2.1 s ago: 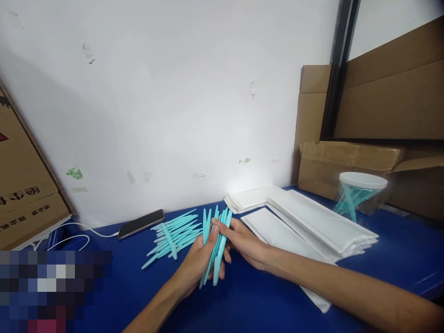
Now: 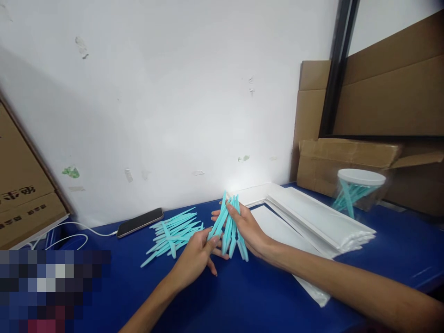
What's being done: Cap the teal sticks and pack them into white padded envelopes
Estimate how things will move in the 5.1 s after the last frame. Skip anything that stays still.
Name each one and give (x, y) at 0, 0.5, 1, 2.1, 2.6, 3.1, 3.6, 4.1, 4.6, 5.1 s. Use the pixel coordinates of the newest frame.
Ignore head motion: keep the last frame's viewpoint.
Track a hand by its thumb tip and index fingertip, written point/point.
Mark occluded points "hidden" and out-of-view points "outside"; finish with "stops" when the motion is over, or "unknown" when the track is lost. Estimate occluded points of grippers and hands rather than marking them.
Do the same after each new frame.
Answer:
bundle of teal sticks: (230, 227) (229, 228) (230, 228) (229, 228) (229, 230) (233, 232) (238, 238) (239, 238) (229, 233) (224, 233)
single teal stick: (217, 224) hidden hidden hidden hidden (196, 248) stops
left hand: (225, 234)/(225, 239) (227, 236)/(225, 245) (228, 239)/(227, 244) (232, 243)/(229, 239) (235, 247)/(232, 240) (247, 263)/(243, 248) (247, 264)/(243, 256) (251, 273)/(244, 248) (242, 250)/(236, 263) (235, 240)/(230, 249)
right hand: (226, 201)/(222, 208) (225, 204)/(222, 206) (224, 204)/(222, 207) (223, 205)/(220, 208) (225, 205)/(220, 206) (228, 209)/(225, 221) (221, 218)/(236, 240) (225, 212)/(240, 235) (216, 215)/(216, 236) (212, 222)/(206, 232)

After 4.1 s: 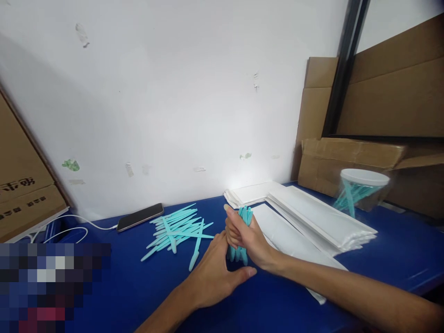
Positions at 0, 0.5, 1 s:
bundle of teal sticks: (240, 235) (230, 229) (225, 230)
left hand: (251, 270)/(245, 245) (243, 247)/(236, 260) (236, 236)/(231, 245)
right hand: (228, 208)/(241, 232) (219, 211)/(217, 232) (214, 218)/(207, 227)

